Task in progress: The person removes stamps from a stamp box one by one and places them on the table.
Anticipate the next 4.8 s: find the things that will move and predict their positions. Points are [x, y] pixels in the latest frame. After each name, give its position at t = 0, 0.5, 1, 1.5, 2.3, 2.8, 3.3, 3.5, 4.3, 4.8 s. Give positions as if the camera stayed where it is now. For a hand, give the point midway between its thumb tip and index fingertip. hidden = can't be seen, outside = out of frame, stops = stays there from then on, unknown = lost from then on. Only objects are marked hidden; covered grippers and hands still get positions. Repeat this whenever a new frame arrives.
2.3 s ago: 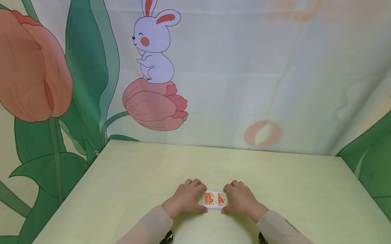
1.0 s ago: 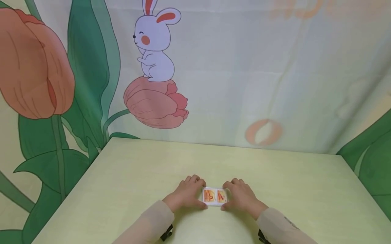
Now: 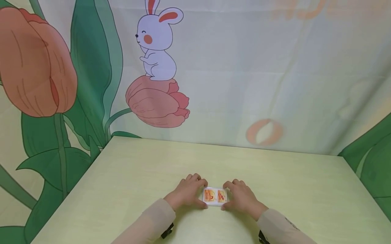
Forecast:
clear plastic box lid: [216, 196] [216, 195] [216, 195] [216, 195] [216, 194] [216, 194] [216, 194] [216, 193] [225, 193] [237, 194]
right hand: [215, 189] [214, 188] [212, 189] [213, 188] [213, 188] [213, 188] [213, 187] [214, 187] [223, 186] [230, 186]

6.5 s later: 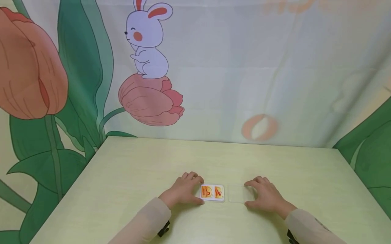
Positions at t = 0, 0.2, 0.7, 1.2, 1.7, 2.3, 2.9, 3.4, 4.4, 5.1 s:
right hand: [235, 186] [235, 185] [235, 184] [235, 183] [233, 180] [226, 178] [218, 178] [212, 180] [208, 183] [207, 183]

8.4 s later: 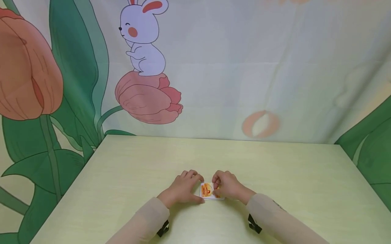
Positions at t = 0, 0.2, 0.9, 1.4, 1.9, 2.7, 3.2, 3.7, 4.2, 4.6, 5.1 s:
orange and yellow stamp: [208, 190] [208, 189] [207, 189] [207, 189] [208, 188] [210, 186] [213, 184] [217, 186] [218, 191] [221, 197] [227, 207]
right hand: [207, 181] [208, 180] [208, 179] [206, 178] [207, 177] [209, 174] [212, 172] [215, 174] [218, 177] [220, 183] [224, 191]

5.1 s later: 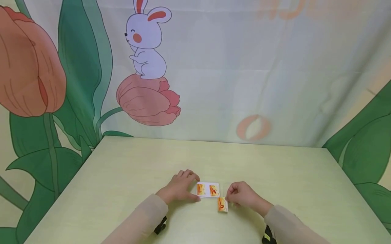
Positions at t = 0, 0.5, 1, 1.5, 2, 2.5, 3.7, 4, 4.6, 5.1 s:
orange and yellow stamp: [222, 205] [224, 209] [225, 211] stops
right hand: [219, 189] [220, 195] [219, 197] [219, 197] [218, 194] [219, 187] [211, 179] [209, 180] stops

